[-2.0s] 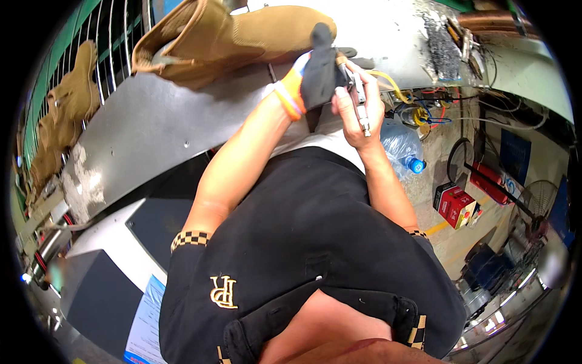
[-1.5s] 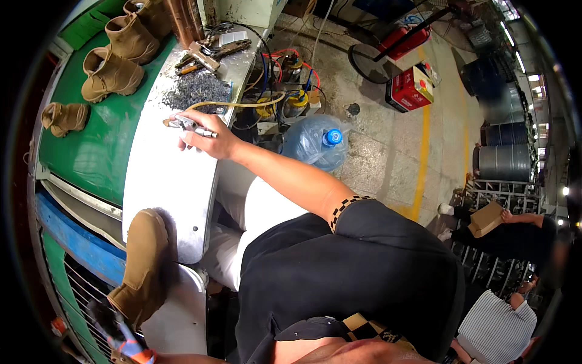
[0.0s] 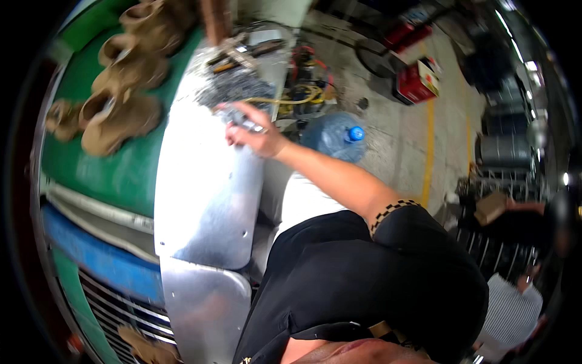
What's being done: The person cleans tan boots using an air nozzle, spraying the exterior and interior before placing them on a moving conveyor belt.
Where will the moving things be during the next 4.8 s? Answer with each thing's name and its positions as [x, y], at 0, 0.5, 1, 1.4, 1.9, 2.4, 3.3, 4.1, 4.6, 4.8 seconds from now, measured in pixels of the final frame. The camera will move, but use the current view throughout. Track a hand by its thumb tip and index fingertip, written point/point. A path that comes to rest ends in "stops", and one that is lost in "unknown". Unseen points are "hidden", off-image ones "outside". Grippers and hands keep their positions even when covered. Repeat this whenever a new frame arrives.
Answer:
metal air nozzle gun with yellow hose: [240, 119] [243, 118] [239, 122] [262, 99] [223, 282] [208, 271] [231, 257] [223, 270] [245, 249] [259, 241]
tan boot: [147, 347] [174, 330] [191, 338] [204, 348] [193, 318] [183, 309] [188, 303] [200, 302] [197, 292] [195, 290]
left hand: [125, 314]/[122, 322] [181, 354]/[182, 356] [222, 299]/[190, 287] outside [168, 325]/[129, 320] [131, 325]/[112, 307] [155, 354]/[147, 325] [238, 332]/[251, 307] [235, 304]/[257, 270] [232, 290]/[259, 253]
right hand: [232, 133]/[221, 111] [235, 129]/[225, 106] [231, 134]/[217, 114] [248, 105]/[243, 88] [232, 294]/[188, 282] [209, 281]/[181, 274] [230, 268]/[209, 263] [223, 283]/[205, 274] [247, 262]/[231, 260] [260, 254]/[243, 250]

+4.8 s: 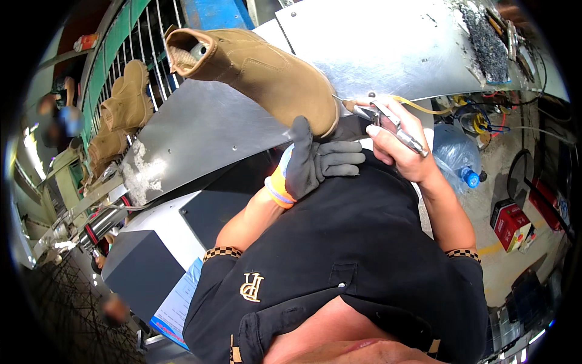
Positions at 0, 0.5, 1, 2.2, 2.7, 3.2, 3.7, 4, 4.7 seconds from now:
metal air nozzle gun with yellow hose: [387, 122] [411, 122] [412, 100] [472, 59] [472, 54] outside outside outside [432, 25]
left hand: [294, 116]/[348, 128] [335, 76]/[396, 102] [373, 102]/[382, 78] unknown
right hand: [372, 129]/[359, 106] [391, 124]/[387, 97] [406, 111]/[396, 82] [469, 60]/[468, 41] [463, 48]/[466, 35] outside unknown

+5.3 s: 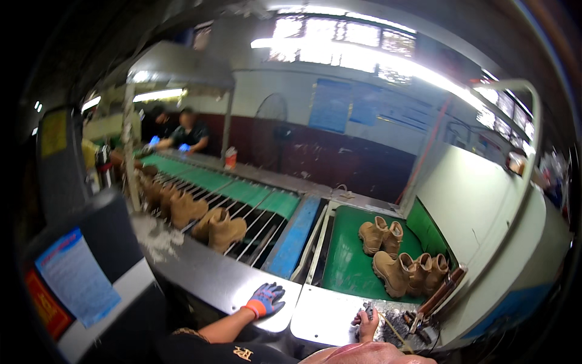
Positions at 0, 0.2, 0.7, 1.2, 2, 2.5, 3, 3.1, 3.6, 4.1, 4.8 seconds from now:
metal air nozzle gun with yellow hose: [368, 312] [364, 311] [366, 311] [365, 309] [366, 337] [371, 342] [355, 326] [355, 326] [346, 315] [356, 291] [390, 330]
tan boot: [209, 224] [209, 224] [209, 224] [209, 224] [209, 224] [209, 224] [209, 224] [218, 222] [259, 290] [270, 290] [290, 290]
left hand: [283, 305]/[283, 291] [278, 304]/[279, 291] [275, 298]/[277, 291] [274, 296]/[275, 288] [337, 289]/[340, 281] [218, 308]/[223, 302] [234, 218]/[224, 200] [227, 220]/[219, 210] [242, 313]/[249, 305] [228, 311]/[237, 288] [292, 263]/[292, 238]
right hand: [362, 312]/[364, 311] [358, 311]/[362, 305] [360, 310]/[367, 303] [359, 308]/[363, 301] [360, 336]/[367, 326] [365, 341]/[376, 332] [350, 327]/[357, 318] [350, 326]/[357, 317] [338, 320]/[349, 307] [341, 316]/[349, 266] [382, 328]/[392, 320]

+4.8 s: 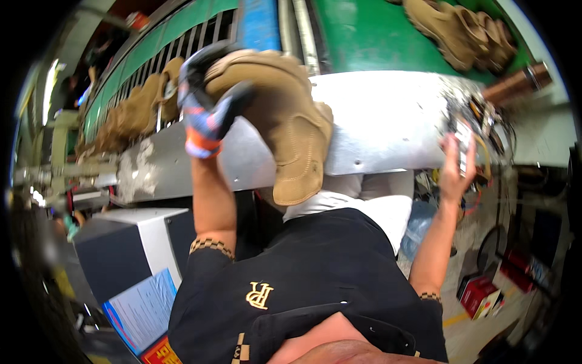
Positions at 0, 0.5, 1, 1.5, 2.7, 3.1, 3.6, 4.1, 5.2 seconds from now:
metal air nozzle gun with yellow hose: [463, 144] [376, 117] [357, 98] [347, 138] [320, 139] [339, 158] [379, 177] [390, 178] [455, 135]
tan boot: [284, 118] [278, 102] [274, 89] [273, 101] [258, 131] [271, 123] [285, 121] [286, 123] [298, 130]
left hand: [248, 88]/[220, 45] [289, 77]/[272, 21] [267, 43]/[261, 11] [229, 36]/[236, 22] [245, 174]/[266, 178] [275, 158]/[306, 176] [307, 150]/[342, 175] [334, 132]/[378, 161] [254, 102]/[258, 99]
right hand: [452, 140]/[462, 124] [360, 126]/[353, 84] [340, 100]/[339, 74] [338, 142]/[336, 122] [307, 137]/[308, 122] [325, 159]/[319, 145] [366, 181]/[361, 169] [375, 177]/[377, 160] [451, 131]/[453, 118]

